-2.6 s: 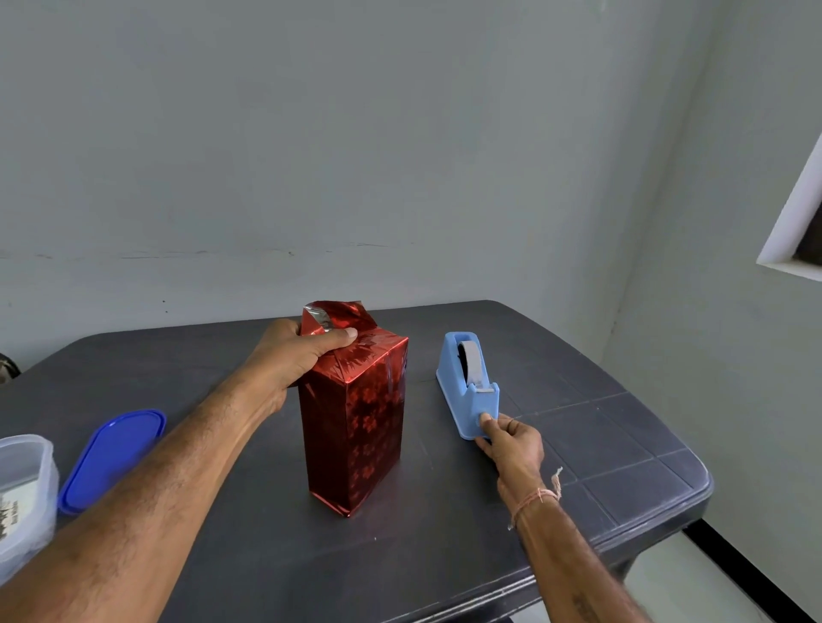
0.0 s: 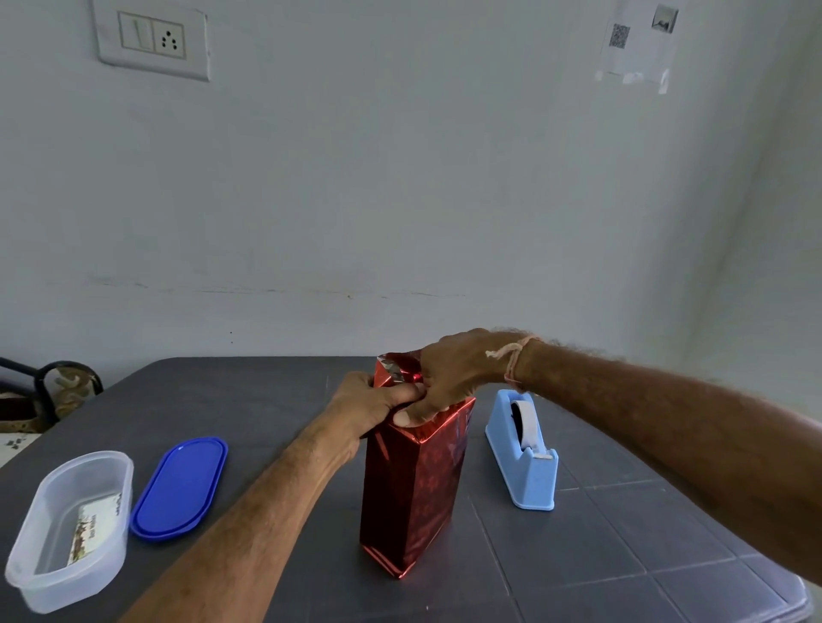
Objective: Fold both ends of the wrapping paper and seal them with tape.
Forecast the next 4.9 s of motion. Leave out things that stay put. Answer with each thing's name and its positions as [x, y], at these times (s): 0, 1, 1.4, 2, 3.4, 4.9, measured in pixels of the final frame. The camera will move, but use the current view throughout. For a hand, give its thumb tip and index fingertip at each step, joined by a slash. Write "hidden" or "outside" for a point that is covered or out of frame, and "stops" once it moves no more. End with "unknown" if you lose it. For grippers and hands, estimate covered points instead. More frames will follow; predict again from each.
box wrapped in shiny red paper: [414, 473] [416, 472] [416, 473] [415, 473] [428, 476] [430, 490]
left hand: [425, 390]/[414, 396] [423, 389]/[412, 395] [424, 388]/[411, 395] [424, 384]/[411, 394] [443, 401]/[433, 406] [431, 438]/[426, 390]

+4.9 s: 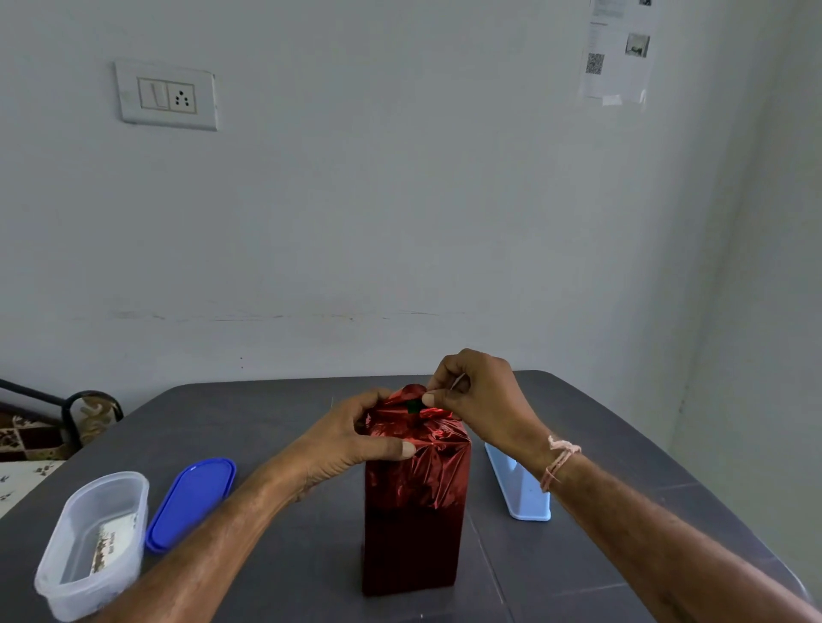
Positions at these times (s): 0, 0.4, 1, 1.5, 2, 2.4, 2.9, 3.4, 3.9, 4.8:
box wrapped in shiny red paper: [415, 498] [413, 507] [413, 506] [413, 506] [408, 506] [394, 498] [405, 498] stops
left hand: [414, 448]/[412, 404] [413, 450]/[412, 408] [410, 451]/[409, 413] [407, 451]/[404, 422] [409, 439]/[408, 433] [395, 413]/[392, 417] [416, 428]/[408, 409] stops
right hand: [425, 399]/[433, 396] [425, 420]/[435, 418] [427, 426]/[440, 431] [430, 422]/[433, 434] [440, 436]/[431, 426] [421, 408]/[421, 420] [424, 401]/[421, 415] [457, 397]/[452, 391] [536, 457]/[542, 473] [532, 457]/[534, 466]

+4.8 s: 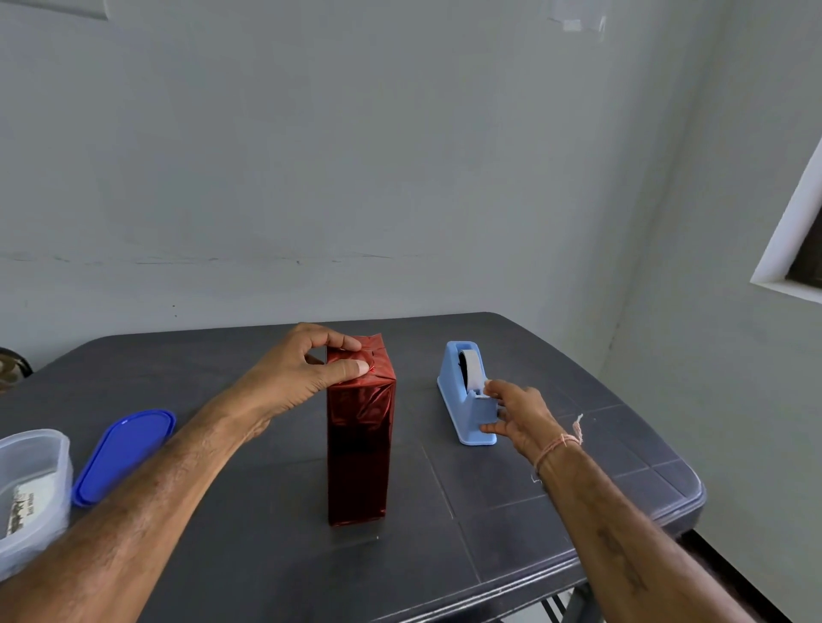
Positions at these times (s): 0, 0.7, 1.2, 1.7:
right hand: [482, 389]/[484, 397] [485, 407]/[484, 418] stops

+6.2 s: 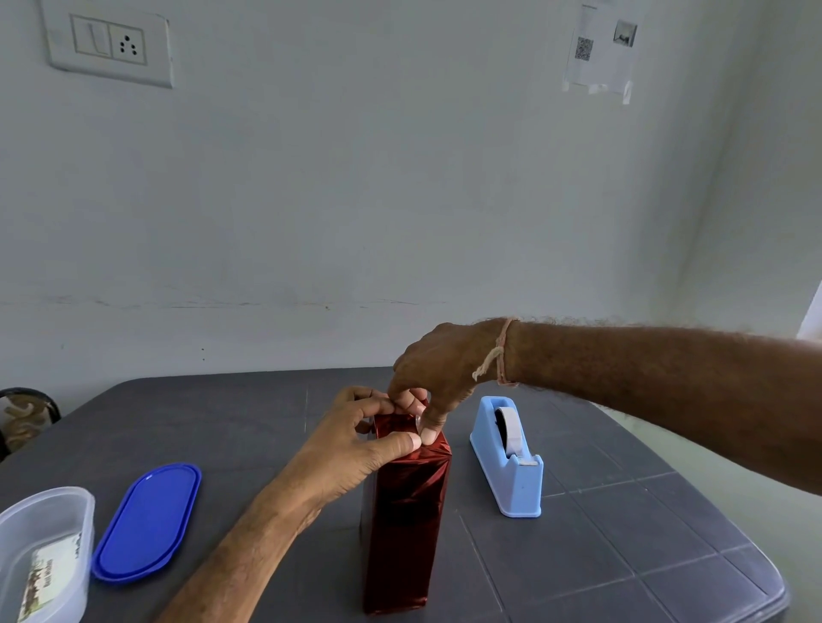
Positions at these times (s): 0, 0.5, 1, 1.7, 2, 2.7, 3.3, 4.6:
box wrapped in shiny red paper: [405, 510] [406, 511] [405, 508] [405, 508] [407, 508] [408, 508] [409, 508] [409, 535]
left hand: [420, 436]/[405, 412] [422, 438]/[409, 407] [418, 437]/[411, 403] [415, 437]/[412, 402] [419, 439]/[414, 404] [417, 438]/[412, 403] [420, 438]/[415, 403] [396, 526]/[388, 495]

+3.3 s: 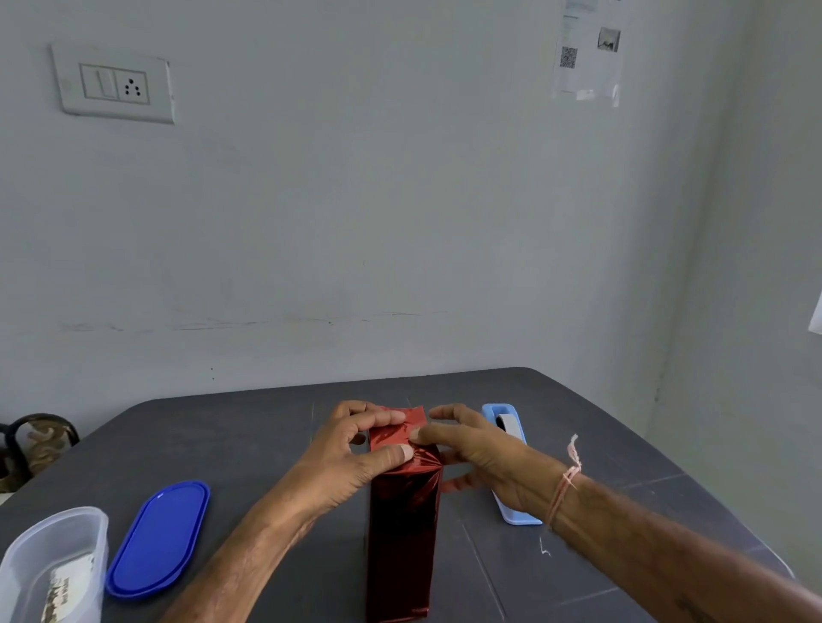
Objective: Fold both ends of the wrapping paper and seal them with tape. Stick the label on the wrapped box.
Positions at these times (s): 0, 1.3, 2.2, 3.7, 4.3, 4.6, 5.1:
box wrapped in shiny red paper: [403, 518] [408, 544] [407, 546] [416, 523] stops
white gift label with floral border: [67, 588] [67, 588] [67, 588] [67, 588] [67, 588] outside [17, 604]
left hand: [410, 448]/[407, 414] [394, 536]/[386, 506] [390, 535]/[382, 512] [84, 522]/[47, 502] outside outside outside
right hand: [409, 438]/[424, 416] [434, 508]/[422, 494] [428, 503]/[427, 486] [191, 519]/[205, 493] [67, 613]/[63, 573] [64, 619]/[68, 573] [62, 556]/[63, 547]

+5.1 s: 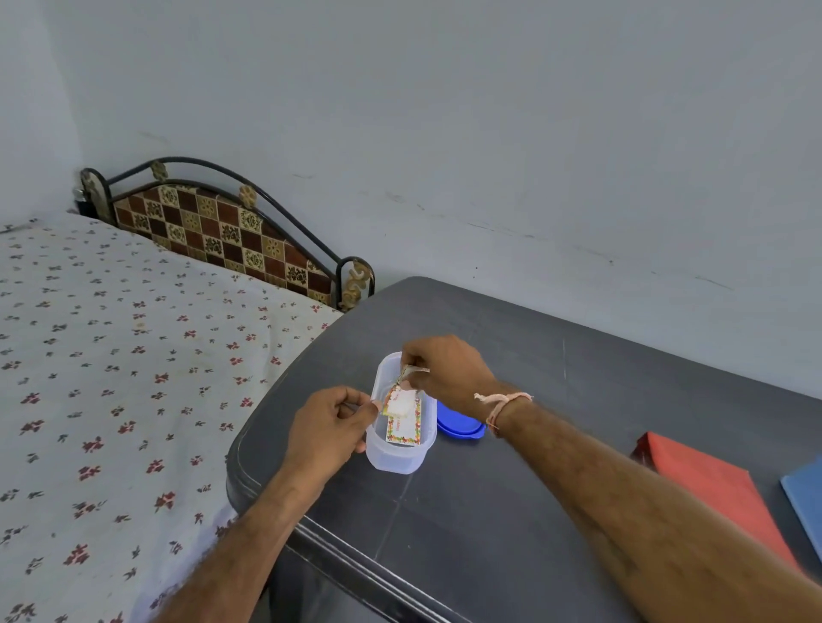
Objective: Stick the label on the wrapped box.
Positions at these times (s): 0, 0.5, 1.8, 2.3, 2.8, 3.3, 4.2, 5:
white gift label with floral border: [401, 397] [486, 383] [680, 527] [685, 533] [679, 536] [672, 544] [675, 545] [663, 549]
left hand: [374, 399]/[368, 403] [445, 371]/[443, 376] [613, 474]/[604, 470] [611, 481]/[606, 476] [594, 482]/[603, 486] [592, 488]/[605, 506] [592, 488]/[604, 493] [589, 496]/[597, 511]
right hand: [407, 375]/[407, 368] [490, 381]/[488, 377] [616, 469]/[607, 476] [624, 472]/[614, 477] [616, 474]/[605, 485] [610, 469]/[600, 494] [613, 470]/[603, 489] [602, 479]/[596, 498]

